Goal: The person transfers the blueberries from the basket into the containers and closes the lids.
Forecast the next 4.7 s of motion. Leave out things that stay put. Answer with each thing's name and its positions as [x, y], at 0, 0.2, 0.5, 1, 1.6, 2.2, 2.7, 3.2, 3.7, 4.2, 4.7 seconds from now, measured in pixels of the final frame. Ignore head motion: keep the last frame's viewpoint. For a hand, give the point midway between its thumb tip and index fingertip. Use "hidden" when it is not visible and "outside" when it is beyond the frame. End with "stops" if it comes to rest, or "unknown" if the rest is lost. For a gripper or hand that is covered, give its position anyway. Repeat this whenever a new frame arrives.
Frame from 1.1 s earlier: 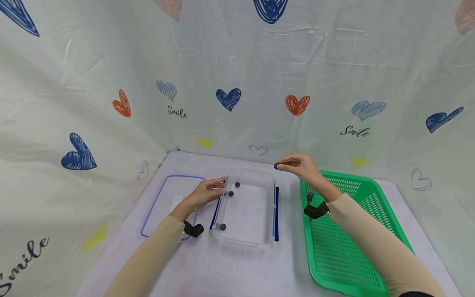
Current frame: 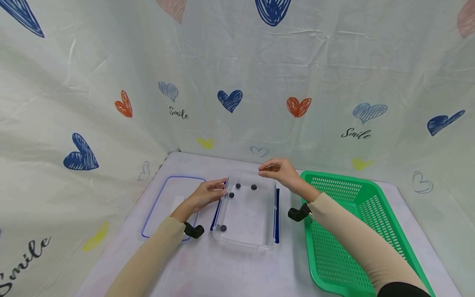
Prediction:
right hand: [257, 173] [259, 172] [266, 171] [279, 168] [299, 169] [313, 181] [315, 194] [314, 206] [312, 214] [311, 220] [311, 222]

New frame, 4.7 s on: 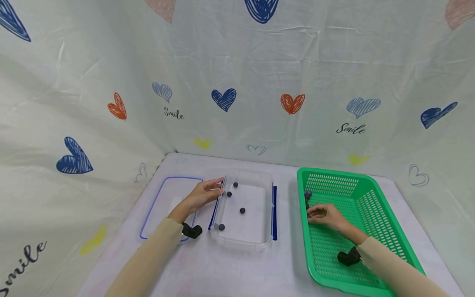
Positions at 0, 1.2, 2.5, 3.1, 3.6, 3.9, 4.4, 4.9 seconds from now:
blueberry: [310, 217] [310, 210] [324, 184] [317, 176] [303, 171] [298, 171] [288, 170] [276, 174]
right hand: [308, 219] [311, 211] [325, 184] [318, 177] [305, 172] [300, 170] [290, 171] [277, 174]

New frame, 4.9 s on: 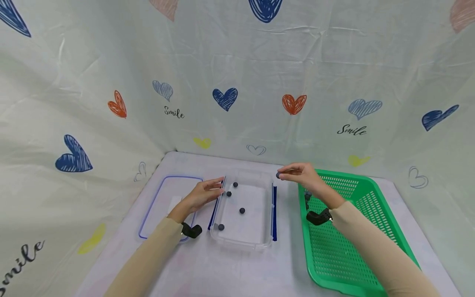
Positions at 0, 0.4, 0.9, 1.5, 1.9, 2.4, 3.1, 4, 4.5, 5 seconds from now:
blueberry: [278, 175] [271, 176] [258, 242] stops
right hand: [278, 175] [270, 176] [264, 176] [275, 173] [287, 172] [301, 175] [310, 188] [308, 205] [307, 209] [307, 210]

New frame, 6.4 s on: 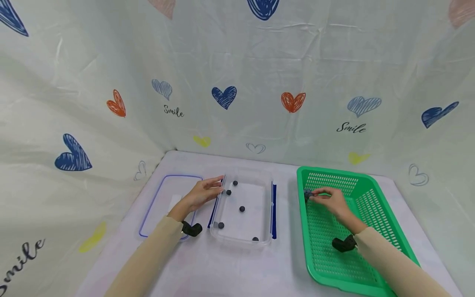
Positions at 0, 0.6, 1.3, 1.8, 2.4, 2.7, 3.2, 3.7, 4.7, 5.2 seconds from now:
blueberry: [311, 196] [318, 186] [313, 174] [301, 167] [280, 165] [272, 167] [264, 173] [233, 201] stops
right hand: [311, 197] [318, 186] [314, 175] [301, 170] [282, 168] [274, 169] [264, 176] [265, 176] [297, 169] [307, 175]

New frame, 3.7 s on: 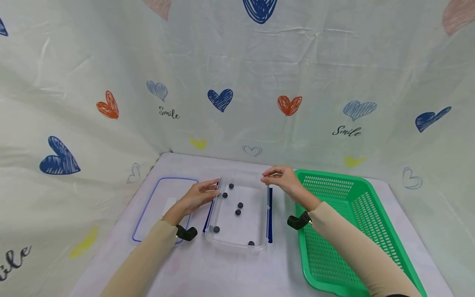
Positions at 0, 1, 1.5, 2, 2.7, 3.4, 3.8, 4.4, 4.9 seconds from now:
right hand: [261, 179] [293, 172] [303, 178] [305, 191] [303, 201] stops

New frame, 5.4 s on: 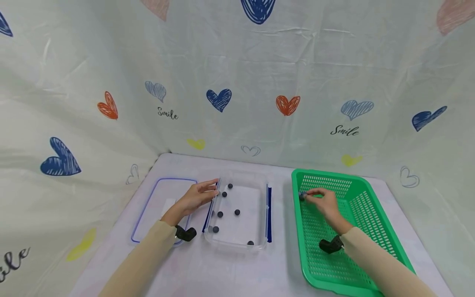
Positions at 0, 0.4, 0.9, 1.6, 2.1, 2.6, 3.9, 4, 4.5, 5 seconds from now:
blueberry: [305, 195] [310, 189] [314, 179] [304, 172] [286, 167] [269, 166] [236, 194] stops
right hand: [306, 196] [310, 188] [314, 178] [304, 172] [286, 168] [269, 168] [256, 178] [258, 177] [271, 172] [289, 170]

